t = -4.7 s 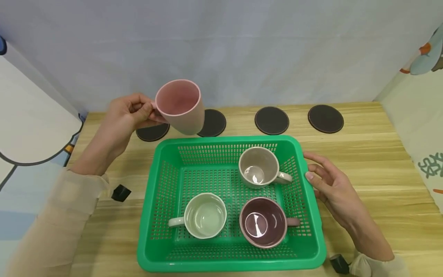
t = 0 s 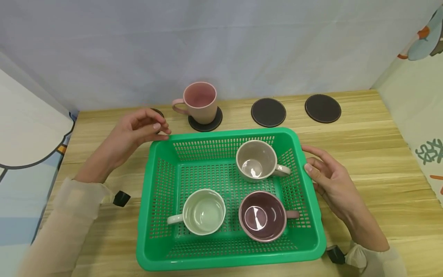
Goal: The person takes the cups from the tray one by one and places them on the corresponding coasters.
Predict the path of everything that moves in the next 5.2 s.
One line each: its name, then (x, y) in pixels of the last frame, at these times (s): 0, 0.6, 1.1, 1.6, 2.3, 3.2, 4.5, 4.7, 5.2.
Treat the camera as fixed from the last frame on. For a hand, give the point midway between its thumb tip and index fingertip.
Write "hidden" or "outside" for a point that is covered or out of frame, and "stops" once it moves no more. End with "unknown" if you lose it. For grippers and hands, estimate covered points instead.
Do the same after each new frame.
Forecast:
pale green mug: (204, 212) (204, 212) (204, 212) (204, 212) (203, 212) (210, 209) (217, 204) stops
left hand: (165, 126) (172, 152) (181, 174) (183, 195) (183, 214) (186, 214) (192, 204) stops

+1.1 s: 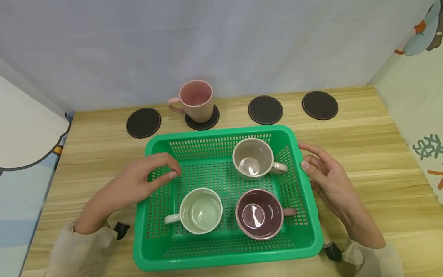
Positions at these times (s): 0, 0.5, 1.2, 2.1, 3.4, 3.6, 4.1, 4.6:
pale green mug: (201, 211) (201, 211) (201, 210) (207, 208) (214, 203) stops
left hand: (178, 173) (180, 195) (180, 213) (183, 213) (189, 203) stops

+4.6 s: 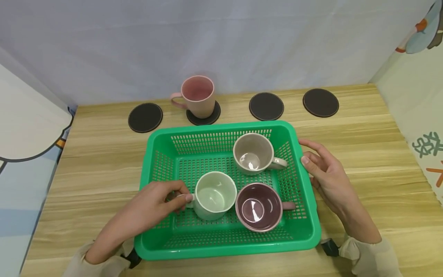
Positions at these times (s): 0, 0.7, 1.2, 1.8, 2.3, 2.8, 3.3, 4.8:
pale green mug: (215, 195) (209, 184) (191, 166) (159, 142) (139, 127) (126, 112) (127, 108) (131, 106)
left hand: (191, 197) (182, 186) (163, 169) (130, 149) (110, 132) (99, 116) (102, 111) (110, 105)

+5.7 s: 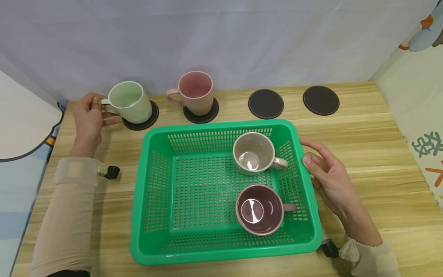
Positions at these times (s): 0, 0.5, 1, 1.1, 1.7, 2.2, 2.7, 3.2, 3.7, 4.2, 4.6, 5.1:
left hand: (109, 101) (109, 101) (109, 101) (109, 101) (109, 102) (107, 100) (113, 110) (136, 127) (151, 145) stops

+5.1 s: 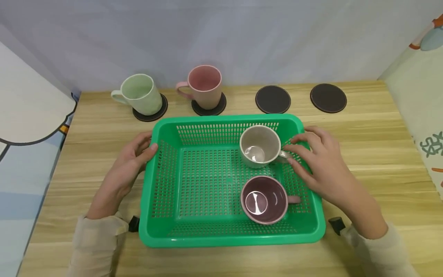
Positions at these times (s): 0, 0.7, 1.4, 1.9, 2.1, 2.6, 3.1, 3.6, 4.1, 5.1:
beige mug: (260, 146) (258, 146) (246, 146) (245, 146) (245, 146) (242, 148) (240, 155) (241, 153) (242, 151) (270, 135)
right hand: (280, 154) (270, 155) (259, 154) (257, 159) (258, 157) (260, 155) (262, 155) (264, 153) (258, 145) (285, 136)

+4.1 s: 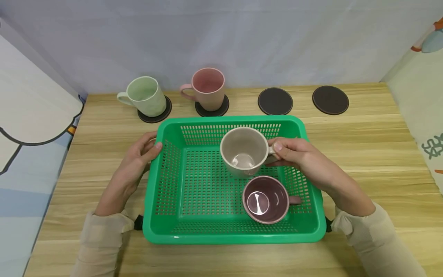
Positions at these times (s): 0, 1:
beige mug: (244, 152) (271, 136)
right hand: (260, 147) (286, 138)

